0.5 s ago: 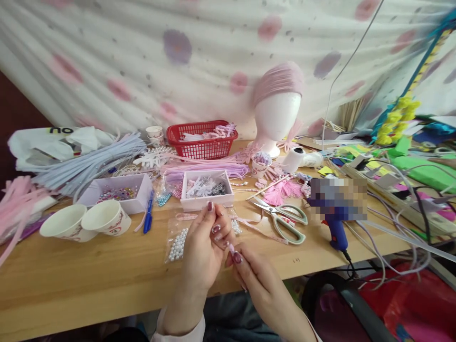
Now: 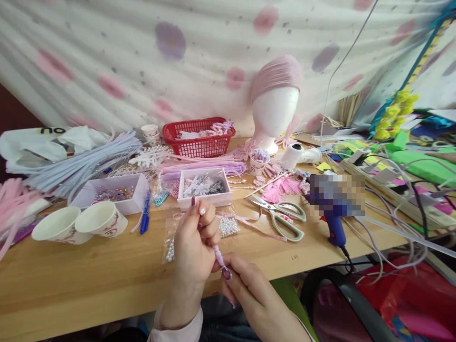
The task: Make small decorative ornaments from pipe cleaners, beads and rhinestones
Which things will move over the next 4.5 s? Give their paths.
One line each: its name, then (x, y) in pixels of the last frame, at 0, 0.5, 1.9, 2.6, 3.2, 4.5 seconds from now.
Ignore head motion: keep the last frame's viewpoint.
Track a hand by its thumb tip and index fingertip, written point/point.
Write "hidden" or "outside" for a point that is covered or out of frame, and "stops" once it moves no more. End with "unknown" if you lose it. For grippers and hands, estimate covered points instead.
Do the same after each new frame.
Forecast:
twisted lilac pipe cleaner: (217, 251) (214, 250) (214, 231) (219, 237) (225, 239) (243, 237)
left hand: (209, 196)/(204, 217) (200, 198)/(198, 216) (204, 200)/(210, 193) (209, 199)/(215, 199) (213, 213)/(214, 219) (234, 234)/(237, 230)
right hand: (223, 265)/(222, 288) (220, 265)/(216, 289) (226, 263)/(225, 286) (227, 259)/(225, 286) (246, 268)/(234, 255) (258, 243)/(245, 249)

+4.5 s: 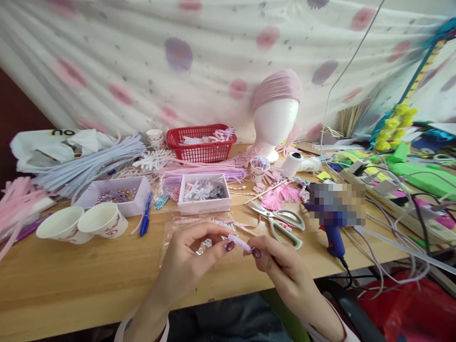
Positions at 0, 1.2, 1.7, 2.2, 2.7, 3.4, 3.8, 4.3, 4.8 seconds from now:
twisted lilac pipe cleaner: (240, 243) (217, 227) (223, 239) (228, 229) (215, 230) (219, 257) (216, 243) (214, 250) (214, 250)
left hand: (232, 240)/(234, 236) (194, 213)/(191, 214) (192, 216)/(192, 215) (195, 215)/(196, 217) (190, 213)/(185, 221) (189, 234)/(194, 228) (191, 222)/(190, 220) (189, 223)/(191, 226) (186, 230)/(181, 230)
right hand: (254, 250)/(242, 255) (249, 250)/(241, 252) (254, 271)/(254, 280) (265, 251)/(273, 260) (242, 252)/(238, 249) (261, 281)/(266, 297) (232, 260)/(233, 267) (241, 270)/(240, 287) (242, 271)/(243, 287)

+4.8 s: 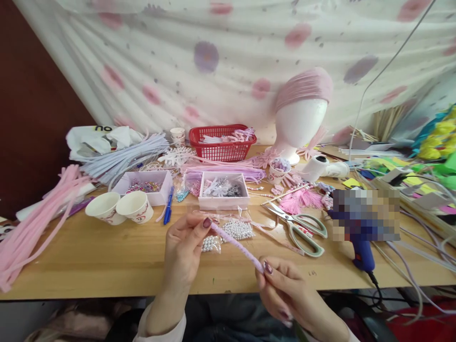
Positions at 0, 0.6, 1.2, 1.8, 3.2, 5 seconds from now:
twisted lilac pipe cleaner: (236, 243) (244, 241) (237, 254) (227, 229) (227, 244) hidden
left hand: (213, 221)/(206, 221) (211, 222)/(208, 227) (224, 253)/(220, 245) (213, 212)/(227, 215) (204, 198)/(209, 206) unknown
right hand: (262, 268)/(262, 283) (275, 256)/(280, 288) (269, 256)/(284, 269) (246, 252)/(248, 279) (239, 264)/(262, 287) unknown

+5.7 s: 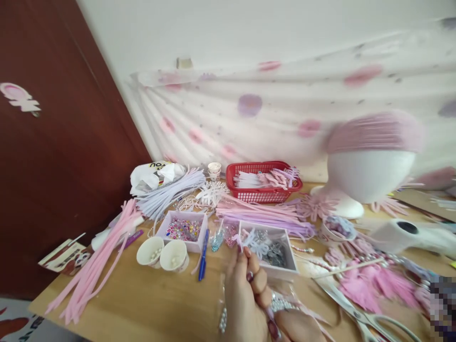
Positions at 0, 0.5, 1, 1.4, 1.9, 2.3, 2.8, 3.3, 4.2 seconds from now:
twisted lilac pipe cleaner: (255, 285) (284, 294) (287, 290) (271, 270) (302, 289) (308, 305) (315, 307) (267, 272) (273, 296)
left hand: (251, 241)/(246, 255) (258, 238)/(264, 247) (263, 235)/(267, 246) (244, 223)/(252, 231) (300, 288)/(303, 305) (311, 306)/(309, 332) (320, 314)/outside (270, 234)/(272, 229) (261, 232)/(258, 246)

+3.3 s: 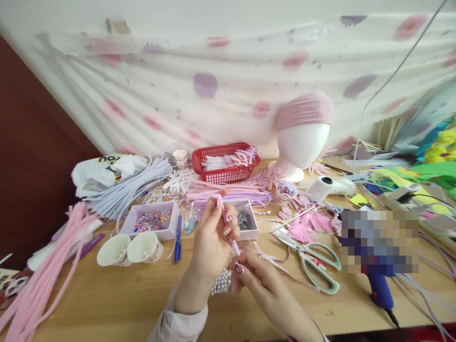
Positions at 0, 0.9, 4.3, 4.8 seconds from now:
twisted lilac pipe cleaner: (229, 232) (234, 248) (266, 259) (264, 254)
left hand: (227, 199)/(230, 195) (221, 200)/(219, 212) (262, 239)/(266, 265) (262, 236)/(263, 263)
right hand: (237, 262)/(231, 275) (241, 269)/(239, 295) unknown

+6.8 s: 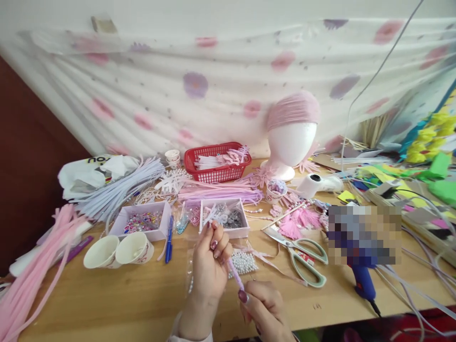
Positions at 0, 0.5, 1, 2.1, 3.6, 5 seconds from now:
twisted lilac pipe cleaner: (229, 261) (236, 260) (222, 249) (231, 263) (222, 238) (219, 235)
left hand: (215, 222)/(215, 227) (217, 222)/(212, 224) (208, 219)/(208, 222) (224, 248)/(224, 261) (204, 215)/(208, 221) (198, 200)/(202, 209)
right hand: (241, 289)/(251, 328) (259, 294)/(267, 327) unknown

